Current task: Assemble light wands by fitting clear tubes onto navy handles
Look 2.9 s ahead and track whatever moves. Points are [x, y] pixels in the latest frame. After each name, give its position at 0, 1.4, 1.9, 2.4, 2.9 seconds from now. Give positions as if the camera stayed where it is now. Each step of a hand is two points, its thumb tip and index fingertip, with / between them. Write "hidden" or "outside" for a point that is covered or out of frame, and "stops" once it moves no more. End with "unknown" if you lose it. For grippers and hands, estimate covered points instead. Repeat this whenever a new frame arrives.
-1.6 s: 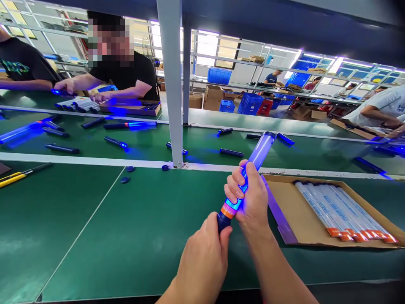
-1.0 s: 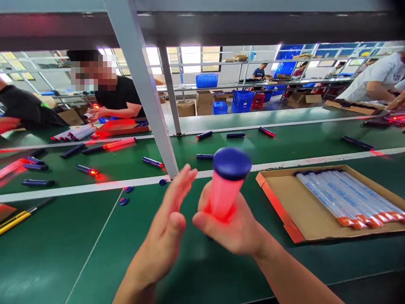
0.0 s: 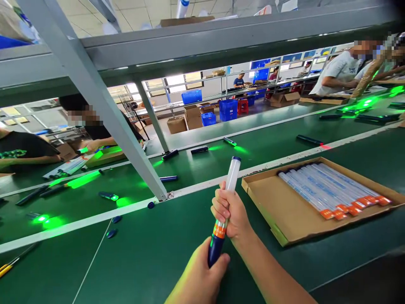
clear tube with orange collar: [228, 197] [166, 165] stops
navy wand handle: [215, 252] [144, 174] stops
clear tube with orange collar: [304, 193] hidden [286, 174] [215, 208] [205, 212]
navy wand handle: [230, 142] [204, 147] [211, 169] [189, 290] outside
left hand: [230, 251]/[221, 254] [209, 148]/[208, 145] [215, 159]/[214, 167] [204, 268]/[218, 274] [195, 274]/[212, 286]

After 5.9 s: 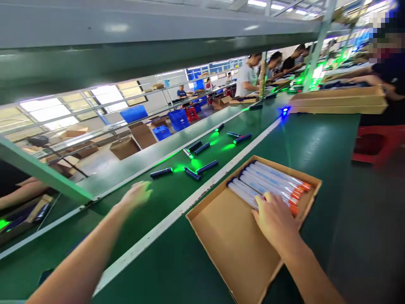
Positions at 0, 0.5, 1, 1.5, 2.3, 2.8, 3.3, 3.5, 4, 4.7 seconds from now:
clear tube with orange collar: [248, 198] [248, 207] [163, 284] outside outside outside hidden outside outside outside
navy wand handle: [193, 174] [165, 187] outside hidden hidden hidden hidden hidden hidden hidden
left hand: [156, 187]/[151, 187] [166, 192]/[165, 186] outside outside outside unknown
right hand: [257, 208]/[257, 206] [243, 214]/[242, 202] outside/[141, 284] outside outside unknown

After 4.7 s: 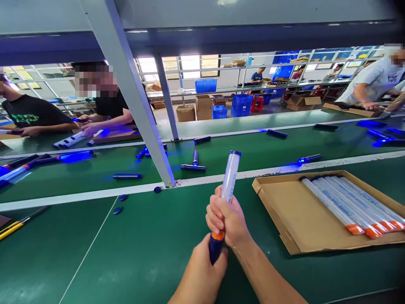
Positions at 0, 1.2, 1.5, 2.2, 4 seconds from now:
clear tube with orange collar: [227, 194] [229, 184] [239, 185] [234, 189] [82, 180]
navy wand handle: [214, 253] [214, 244] [220, 246] [226, 281] [47, 194]
clear tube with orange collar: [330, 205] [330, 205] [330, 205] [330, 205] [310, 188]
left hand: [230, 248]/[224, 251] [228, 238]/[224, 227] [231, 242]/[228, 237] [246, 258]/[239, 263] [193, 214]/[185, 194]
right hand: [212, 198]/[220, 202] [218, 217]/[213, 193] [229, 208]/[223, 189] [220, 193]/[228, 198] [296, 198]/[294, 186]

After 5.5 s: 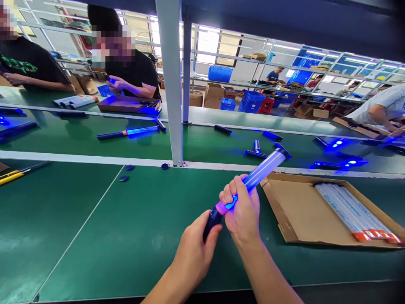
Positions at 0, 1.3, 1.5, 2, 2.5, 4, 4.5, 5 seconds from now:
clear tube with orange collar: [252, 180] hidden hidden [256, 165] hidden [250, 123] [164, 120] [164, 120]
navy wand handle: [210, 225] [226, 239] [224, 231] [225, 231] hidden [229, 132] [144, 122] [144, 122]
clear tube with orange collar: [337, 211] [337, 211] [337, 211] hidden hidden hidden [319, 197] [257, 179]
navy wand handle: hidden [296, 161] [296, 161] [296, 161] [296, 161] [296, 161] [235, 145] [208, 219]
left hand: [220, 227]/[220, 217] [237, 234]/[232, 240] [229, 229]/[223, 233] [227, 231]/[220, 195] unknown
right hand: [237, 174]/[241, 182] [237, 161]/[242, 166] [236, 164]/[242, 169] [218, 177]/[225, 175] unknown

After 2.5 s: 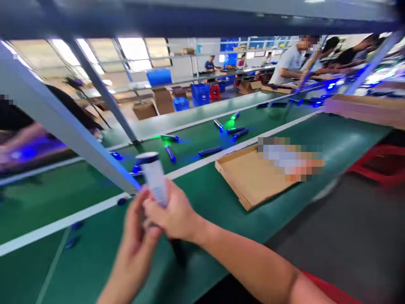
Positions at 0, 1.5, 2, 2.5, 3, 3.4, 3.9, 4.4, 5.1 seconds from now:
clear tube with orange collar: hidden [172, 133] [27, 194] stops
navy wand handle: hidden [153, 152] outside outside outside outside outside outside hidden
clear tube with orange collar: hidden hidden [262, 163] [201, 182] [198, 182] [194, 179] [182, 182] [181, 178] [149, 191]
navy wand handle: [210, 151] [210, 151] [160, 163] [143, 260] [175, 264] [180, 271] [167, 283] [168, 284] [141, 287]

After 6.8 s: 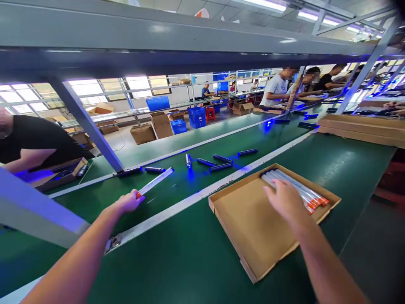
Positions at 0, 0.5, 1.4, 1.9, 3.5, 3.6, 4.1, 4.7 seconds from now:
clear tube with orange collar: [155, 182] [127, 204] [127, 204] [127, 204] hidden hidden hidden hidden
navy wand handle: [127, 201] [87, 238] [87, 238] [87, 238] hidden hidden hidden hidden
clear tube with orange collar: [278, 187] [279, 188] [190, 242] [145, 290] outside outside [180, 264] [174, 178]
navy wand handle: [221, 167] [221, 167] outside outside hidden hidden hidden [160, 220]
left hand: [147, 196]/[142, 198] [191, 178]/[189, 174] outside/[136, 299] outside unknown
right hand: [270, 188]/[273, 183] [287, 196]/[286, 194] [168, 242]/[178, 238] [107, 302]/[135, 281] unknown

